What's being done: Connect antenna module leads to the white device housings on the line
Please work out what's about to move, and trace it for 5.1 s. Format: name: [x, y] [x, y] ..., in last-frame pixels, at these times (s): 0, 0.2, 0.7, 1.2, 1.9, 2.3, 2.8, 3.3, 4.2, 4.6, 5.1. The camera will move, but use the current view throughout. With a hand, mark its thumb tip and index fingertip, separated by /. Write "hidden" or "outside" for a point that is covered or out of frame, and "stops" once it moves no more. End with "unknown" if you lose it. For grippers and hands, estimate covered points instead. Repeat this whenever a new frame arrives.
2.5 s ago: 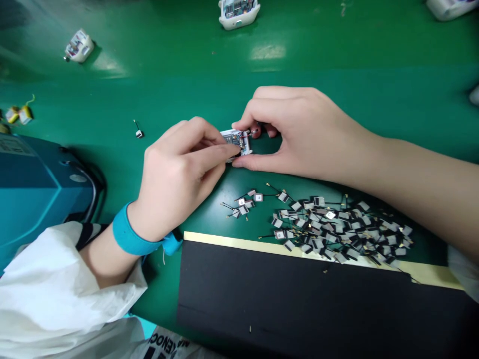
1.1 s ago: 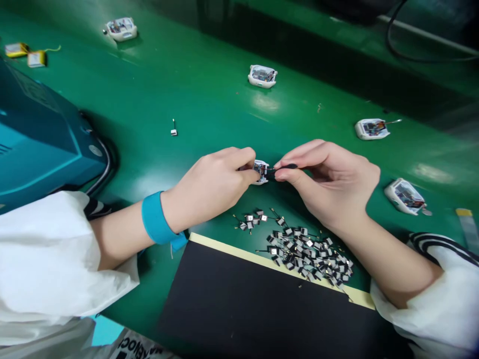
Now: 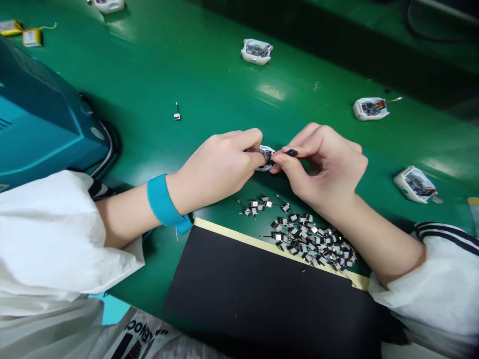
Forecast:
white device housing with circuit board: [264, 158] [265, 157] [265, 157] [260, 150] [258, 154] [256, 156] [250, 151] [252, 153] [247, 144] [251, 142] [230, 65]
white device housing with circuit board: [257, 52] [257, 52] [257, 52] [257, 52] [257, 52] [257, 52] [257, 52] [257, 52] [257, 52] outside [291, 151]
small black pressing tool: [285, 155] [288, 153] hidden hidden hidden hidden hidden hidden hidden hidden [306, 151]
left hand: [261, 160]/[256, 169] [260, 158]/[257, 166] [250, 168]/[286, 102] [262, 165]/[282, 104] [263, 169]/[271, 120] [262, 171]/[267, 124] [257, 168]/[259, 126] [255, 168]/[258, 121] [255, 163]/[258, 120] [257, 157]/[263, 128] [232, 65]/[233, 45]
right hand: [277, 158]/[287, 162] [270, 155]/[290, 162] [308, 155]/[307, 160] [270, 150]/[269, 150] [273, 150]/[258, 144] [266, 147]/[265, 149] [264, 153]/[260, 156] [255, 144]/[256, 146] [206, 22]/outside [211, 42]/[213, 33] [296, 163]/[282, 137]

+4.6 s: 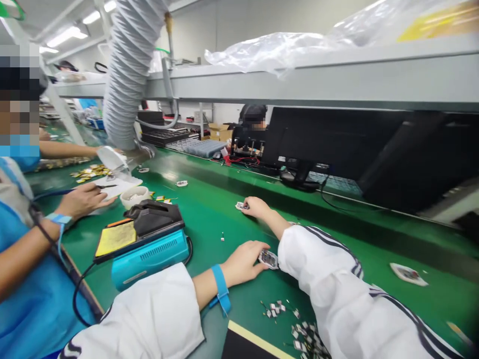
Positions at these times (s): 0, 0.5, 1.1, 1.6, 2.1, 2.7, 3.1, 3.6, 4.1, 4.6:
white device housing with circuit board: [268, 259] [253, 221] stops
white device housing with circuit board: [242, 206] [287, 266] [284, 267] stops
small square antenna module with lead: hidden hidden hidden [270, 284] [276, 282] [281, 271] stops
left hand: [272, 268]/[272, 251] [254, 220]/[254, 214] [286, 303]/[291, 309] [273, 284]/[274, 287] [273, 284]/[276, 284] [281, 272]/[280, 274] [280, 275]/[282, 275] [281, 271]/[281, 274] [282, 271]/[281, 274] [286, 275]/[281, 278]
right hand: [243, 209]/[243, 204] [296, 276]/[284, 258] [285, 278]/[279, 260] [285, 279]/[279, 260] [288, 265]/[279, 259] [279, 280]/[274, 262] [280, 281]/[274, 265] [280, 281]/[274, 264] [281, 281]/[274, 262] [295, 265]/[284, 260]

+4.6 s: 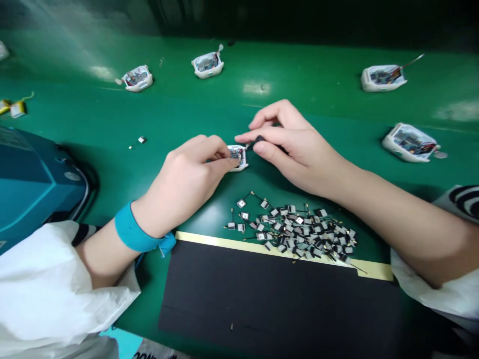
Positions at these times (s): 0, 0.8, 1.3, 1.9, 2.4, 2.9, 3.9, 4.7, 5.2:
white device housing with circuit board: [236, 158] [232, 159] [229, 161] [237, 186] [243, 187] [228, 170] [228, 170] [230, 175] [231, 173]
small black pressing tool: [256, 143] [244, 152] [245, 152] [295, 119] hidden hidden hidden [256, 165] [260, 167]
left hand: [238, 165]/[236, 170] [230, 167]/[229, 171] [228, 165]/[235, 169] [225, 177]/[230, 141] [245, 200]/[259, 147] [231, 186]/[235, 133] [231, 188]/[227, 138] [234, 191]/[231, 146] [235, 190]/[231, 145]
right hand: [253, 143]/[238, 142] [240, 156]/[251, 163] [232, 155]/[254, 165] [273, 125]/[274, 134] [254, 188]/[245, 180] [245, 160]/[242, 164] [232, 158]/[230, 162] [232, 166]/[236, 168] [239, 170]/[242, 173]

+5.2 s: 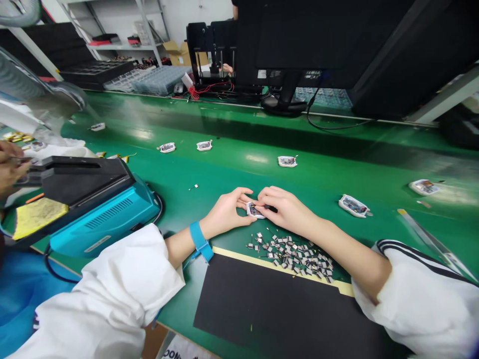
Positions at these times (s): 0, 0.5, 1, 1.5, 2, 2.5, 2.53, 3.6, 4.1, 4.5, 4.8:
white device housing with circuit board: [255, 209] [254, 211] [252, 205] [234, 170] [223, 157] stops
white device housing with circuit board: [204, 146] [204, 146] [204, 146] [223, 147] [257, 207] [254, 205] [253, 205] [248, 204] [252, 207] stops
left hand: [255, 221]/[254, 195] [255, 221]/[254, 195] [254, 217]/[253, 192] [233, 177]/[234, 165] [256, 257]/[254, 244] [241, 237]/[248, 232] [239, 236]/[246, 232] [245, 217]/[250, 214] [249, 209]/[251, 211] stops
right hand: [258, 209]/[259, 212] [251, 208]/[253, 207] [216, 151]/[209, 140] [238, 158]/[234, 148] [263, 214]/[258, 200] [258, 210]/[252, 199] [259, 208]/[252, 199] [252, 221]/[253, 222] [252, 217]/[247, 202] stops

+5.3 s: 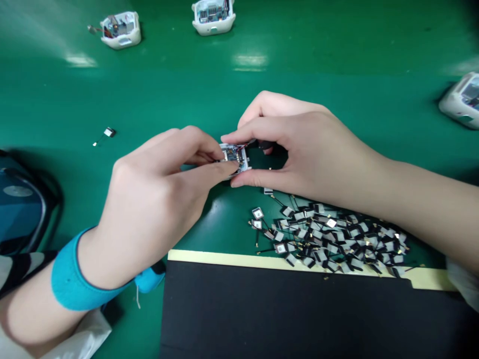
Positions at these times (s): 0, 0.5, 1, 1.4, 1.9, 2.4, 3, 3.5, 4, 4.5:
white device housing with circuit board: [234, 159] [232, 160] [223, 162] [217, 164] [219, 166] [209, 163] [199, 175] [197, 176] [196, 178] [202, 173]
small black pressing tool: [263, 145] [272, 121] [252, 148] [236, 162] [248, 130] hidden hidden hidden [243, 158] [246, 160]
left hand: [227, 169]/[232, 170] [235, 167]/[226, 171] [222, 172]/[229, 177] [219, 174]/[222, 187] [211, 178]/[233, 158] [213, 179]/[215, 68] [221, 196]/[203, 87] [222, 190]/[201, 101] [223, 195]/[206, 129] [227, 191]/[204, 130]
right hand: [231, 183]/[224, 150] [262, 134]/[244, 138] [248, 161]/[250, 162] [237, 156]/[246, 179] [234, 125]/[276, 132] [228, 163]/[235, 159] [218, 163]/[233, 164] [218, 161]/[220, 161] [211, 161]/[217, 168] [214, 160]/[219, 160]

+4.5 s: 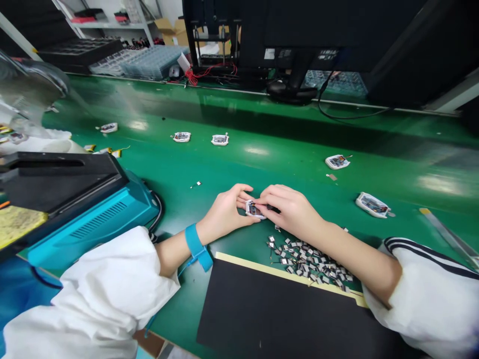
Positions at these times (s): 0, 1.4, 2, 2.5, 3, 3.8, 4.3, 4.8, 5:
white device housing with circuit board: [255, 209] hidden [239, 165] [224, 148] stops
white device housing with circuit board: [220, 140] hidden [224, 130] [257, 196] [261, 193] [261, 191] [264, 193] stops
small black pressing tool: [272, 208] hidden hidden hidden [272, 191] stops
small square antenna module with lead: hidden hidden hidden hidden [260, 227] [256, 195] stops
right hand: [259, 206]/[258, 206] [175, 138]/[177, 133] [220, 131]/[220, 123] [254, 204]/[245, 192] [256, 209]/[251, 186] [256, 205]/[249, 189] [257, 203]/[250, 192] [257, 207]/[252, 192] [257, 207]/[252, 192]

